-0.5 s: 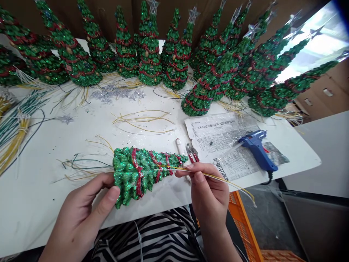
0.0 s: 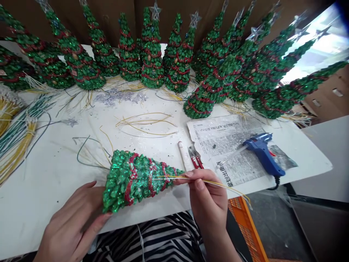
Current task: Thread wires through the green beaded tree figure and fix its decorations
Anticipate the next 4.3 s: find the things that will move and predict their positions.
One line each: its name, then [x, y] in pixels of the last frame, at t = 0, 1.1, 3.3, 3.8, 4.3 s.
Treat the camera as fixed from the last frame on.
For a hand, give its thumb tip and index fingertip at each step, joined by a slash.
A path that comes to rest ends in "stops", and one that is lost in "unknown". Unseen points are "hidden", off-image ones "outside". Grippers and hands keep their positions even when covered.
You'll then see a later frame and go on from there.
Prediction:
green Christmas tree figure with red garland: [136, 178] [135, 188] [133, 175] [135, 174] [137, 170]
small bunch of yellow wires: [203, 180] [197, 186] [195, 175] stops
left hand: [98, 209]/[113, 197] [105, 209]/[115, 199] [119, 193]/[120, 192] [121, 196]/[131, 185] unknown
right hand: [196, 180]/[189, 177] [195, 186]/[186, 184] [186, 173]/[180, 170] [185, 175]/[179, 171] [185, 176]/[178, 172]

